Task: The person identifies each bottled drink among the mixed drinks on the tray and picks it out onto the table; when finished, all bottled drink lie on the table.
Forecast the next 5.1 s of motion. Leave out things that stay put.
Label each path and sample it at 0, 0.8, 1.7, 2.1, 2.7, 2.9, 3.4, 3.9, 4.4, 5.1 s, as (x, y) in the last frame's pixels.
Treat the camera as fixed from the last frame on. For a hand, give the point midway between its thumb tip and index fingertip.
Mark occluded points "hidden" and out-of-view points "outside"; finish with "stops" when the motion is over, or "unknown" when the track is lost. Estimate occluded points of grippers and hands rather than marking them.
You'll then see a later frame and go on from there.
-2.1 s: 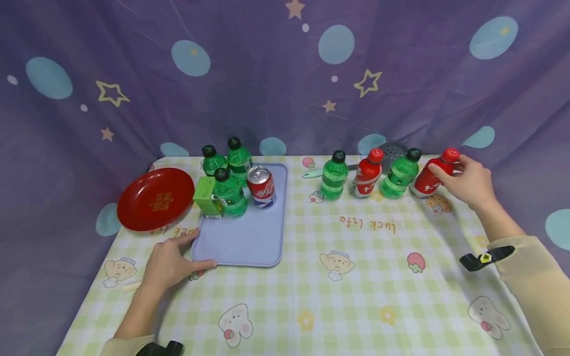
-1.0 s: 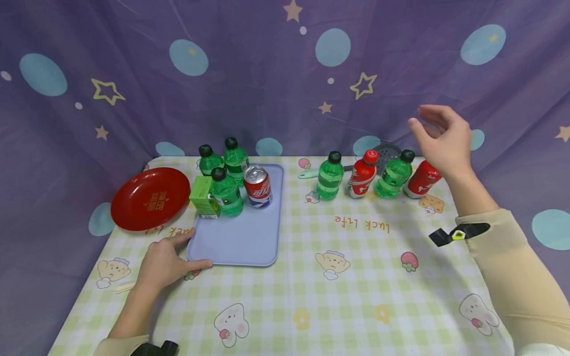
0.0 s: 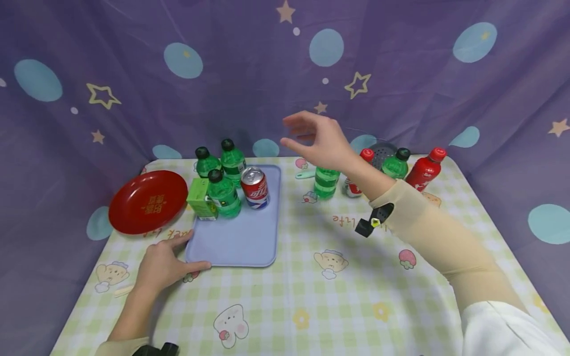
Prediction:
green soda bottle with black cap: (224, 195) (224, 195) (224, 195) (219, 190) (219, 197) (221, 199) (224, 199) (254, 197) (277, 202) (316, 198)
right hand: (276, 133) (224, 170) (208, 182) (207, 182) (209, 191) (209, 194) (213, 194) (242, 190) (265, 195) (306, 189)

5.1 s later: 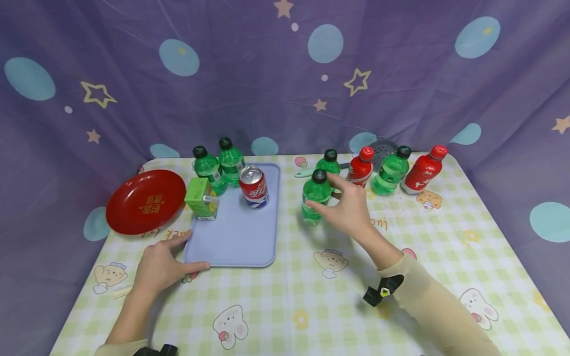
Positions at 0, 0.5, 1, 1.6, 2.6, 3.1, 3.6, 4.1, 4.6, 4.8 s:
green soda bottle with black cap: (315, 197) (332, 195) (334, 198) stops
right hand: (306, 189) (323, 189) (324, 193) (323, 197) (321, 199) (323, 187) (287, 135) (250, 116) (226, 120) (222, 126)

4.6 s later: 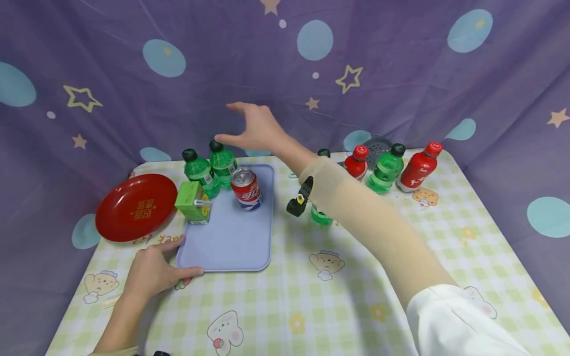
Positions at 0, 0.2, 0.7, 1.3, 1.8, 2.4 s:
green soda bottle with black cap: (224, 165) (224, 165) (224, 165) (220, 164) (223, 163) (228, 135)
right hand: (215, 122) (211, 128) (205, 140) (211, 153) (213, 152) (216, 121)

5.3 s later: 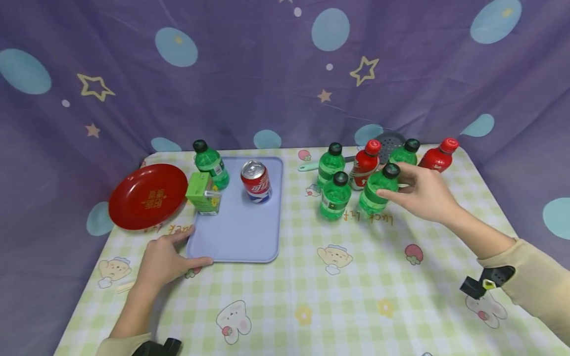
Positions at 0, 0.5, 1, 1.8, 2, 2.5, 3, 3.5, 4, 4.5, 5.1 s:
right hand: (374, 186) (371, 187) (369, 189) (372, 189) (371, 180) (367, 153) (324, 123) (274, 112) (232, 114) (204, 123) (195, 142)

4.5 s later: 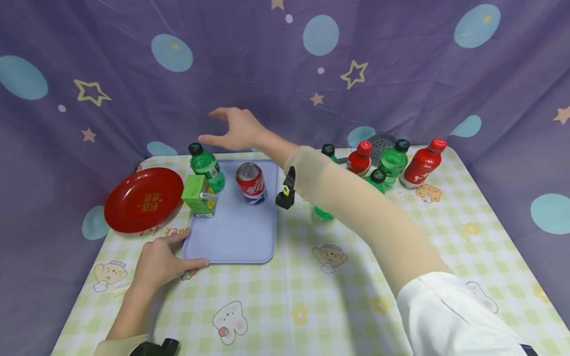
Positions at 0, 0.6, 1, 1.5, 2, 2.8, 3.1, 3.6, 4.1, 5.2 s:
green soda bottle with black cap: (206, 167) (206, 167) (206, 167) (205, 167) (205, 161) (198, 150) (204, 160) (231, 182) (281, 213) (374, 227)
right hand: (199, 126) (191, 145) (188, 150) (188, 153) (186, 149) (173, 130) (179, 140) (210, 169) (276, 207) (373, 214)

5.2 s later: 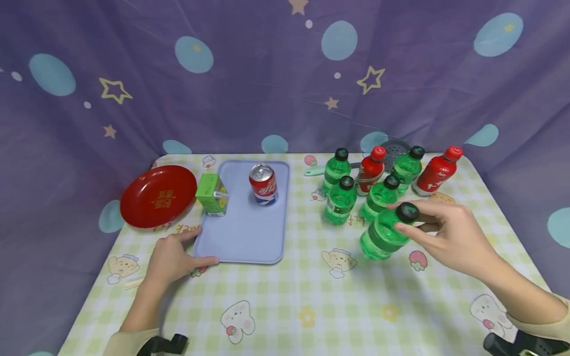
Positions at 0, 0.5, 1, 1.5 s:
green soda bottle with black cap: (387, 233) (423, 229) (429, 208) (420, 200)
right hand: (387, 220) (428, 213) (438, 195) (427, 184)

